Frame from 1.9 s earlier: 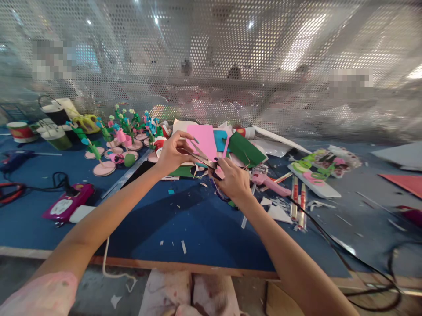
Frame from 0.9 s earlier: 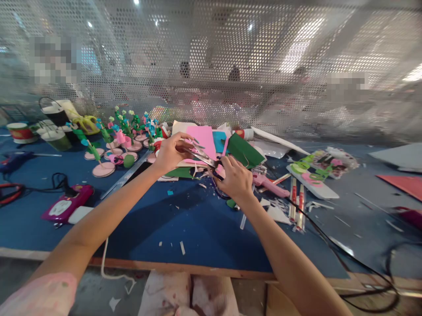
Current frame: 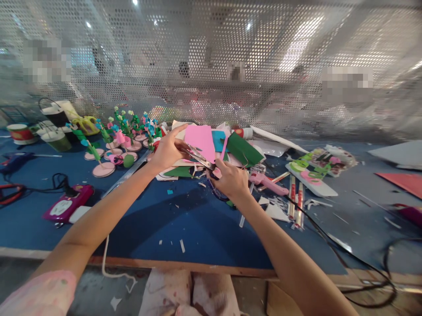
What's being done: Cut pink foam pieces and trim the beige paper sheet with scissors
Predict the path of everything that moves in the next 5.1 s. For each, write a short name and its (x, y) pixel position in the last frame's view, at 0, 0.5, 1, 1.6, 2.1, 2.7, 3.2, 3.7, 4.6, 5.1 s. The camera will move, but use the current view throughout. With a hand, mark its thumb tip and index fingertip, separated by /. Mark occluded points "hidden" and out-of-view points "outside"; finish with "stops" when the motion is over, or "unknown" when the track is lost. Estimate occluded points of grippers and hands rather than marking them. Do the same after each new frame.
blue-handled scissors: (211, 167) (214, 162) (212, 164) (221, 161) (219, 161) (218, 172) stops
small pink foam piece: hidden hidden hidden (196, 141) (196, 146) (196, 153) (207, 168) (205, 171) (200, 170) (201, 177)
left hand: (194, 156)/(189, 126) (195, 153)/(193, 137) (199, 156)/(197, 140) (196, 151)/(197, 136) (196, 153)/(197, 142) (198, 159)/(201, 147) (210, 173)/(213, 159) (201, 167)/(201, 170) (197, 171)/(197, 176) (197, 173)/(198, 179)
right hand: (207, 171)/(214, 165) (210, 167)/(219, 159) (208, 168)/(216, 162) (217, 164)/(224, 161) (217, 165)/(224, 163) (219, 174)/(227, 162) (212, 165)/(205, 168) (207, 169)/(206, 177) (202, 171)/(200, 178) (203, 175)/(205, 185)

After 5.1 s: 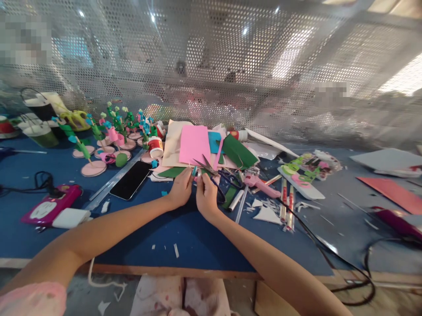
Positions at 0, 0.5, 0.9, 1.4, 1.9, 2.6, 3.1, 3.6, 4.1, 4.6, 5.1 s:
left hand: (193, 174)/(194, 180) (195, 178)/(200, 175) (194, 180)/(199, 178) (193, 173)/(196, 178) (198, 180)/(202, 165) (189, 169)/(194, 170) (193, 173)/(194, 177) (195, 176)/(196, 181) (196, 178)/(198, 184) (192, 171)/(195, 177) (193, 174)/(196, 178)
right hand: (199, 177)/(200, 187) (200, 179)/(201, 187) (199, 182)/(200, 188) (199, 176)/(197, 182) (207, 168)/(202, 175) (199, 169)/(198, 180) (199, 169)/(196, 178) (200, 175)/(195, 179) (202, 179)/(195, 181) (204, 172)/(197, 177) (201, 174)/(198, 181)

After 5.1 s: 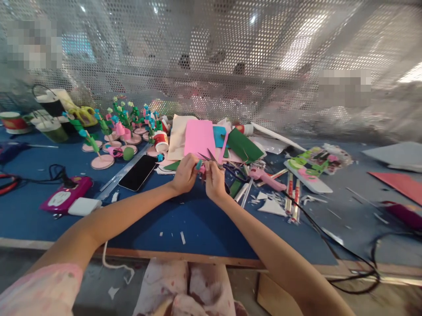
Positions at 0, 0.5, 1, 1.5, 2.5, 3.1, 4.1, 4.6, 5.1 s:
small pink foam piece: (202, 169) (199, 166) (200, 167) (200, 175) (204, 166) (198, 161) hidden hidden (199, 163)
left hand: (199, 166)/(201, 170) (198, 159)/(197, 166) (200, 162)/(204, 167) (198, 167)/(203, 171) (207, 170)/(210, 163) (201, 166)/(203, 156) (196, 165)/(206, 153) (196, 170)/(201, 148) (200, 166)/(200, 154)

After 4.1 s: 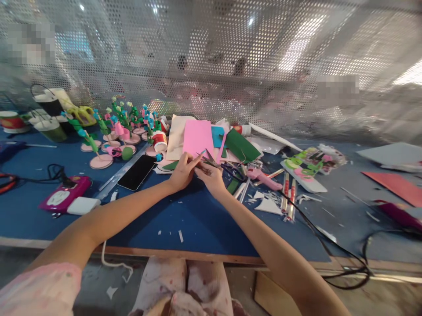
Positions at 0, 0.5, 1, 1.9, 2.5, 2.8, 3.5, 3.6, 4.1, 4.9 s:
left hand: (195, 165)/(204, 153) (194, 170)/(199, 148) (198, 166)/(198, 154) (202, 170)/(200, 156) (198, 165)/(198, 171) (198, 165)/(197, 171) (194, 173)/(202, 170) (194, 174)/(202, 172) (204, 166)/(208, 166) (199, 177)/(201, 171)
right hand: (195, 169)/(193, 162) (206, 162)/(205, 162) (205, 166)/(201, 163) (201, 165)/(203, 169) (203, 165)/(199, 171) (201, 167)/(198, 172) (201, 174)/(199, 181) (201, 175)/(199, 183) (204, 168)/(199, 169) (210, 170)/(226, 162)

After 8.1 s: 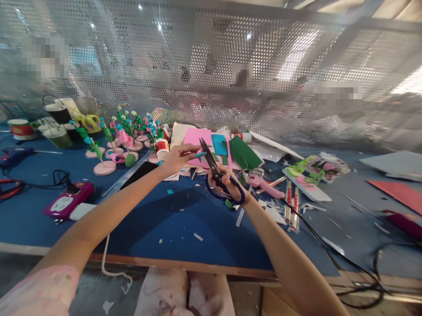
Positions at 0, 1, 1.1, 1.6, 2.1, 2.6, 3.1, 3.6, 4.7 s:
blue-handled scissors: (215, 169) (212, 171) (211, 171) (213, 174) (212, 175) (213, 175) (212, 173) (213, 173) (214, 179)
left hand: (201, 156)/(204, 149) (201, 159)/(205, 152) (201, 159)/(203, 153) (202, 160)/(203, 156) (202, 162)/(202, 158) (204, 162)/(206, 154) (199, 157)/(203, 148) (195, 161)/(199, 151) (200, 160)/(204, 158)
right hand: (226, 179)/(210, 178) (216, 177)/(208, 180) (212, 176)/(207, 179) (202, 178)/(203, 177) (200, 182)/(207, 181) (201, 180)/(208, 181) (205, 179)/(205, 181) stops

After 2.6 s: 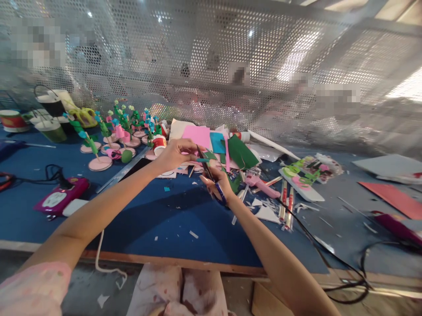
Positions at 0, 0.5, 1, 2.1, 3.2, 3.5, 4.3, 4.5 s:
small pink foam piece: (200, 155) (195, 149) (193, 153) (198, 156) (199, 160) (201, 156) (193, 145) (189, 143)
left hand: (202, 159)/(205, 151) (197, 155)/(201, 146) (193, 159)/(197, 149) (198, 158)/(202, 156) (199, 163)/(204, 160) (199, 161)/(205, 153) (190, 148)/(197, 141) (187, 147)/(196, 135)
right hand: (198, 178)/(205, 180) (202, 177)/(202, 179) (202, 175)/(201, 180) (201, 175)/(202, 182) (199, 178)/(197, 182) (201, 179)/(197, 180) (203, 172)/(207, 167) (203, 172)/(206, 165)

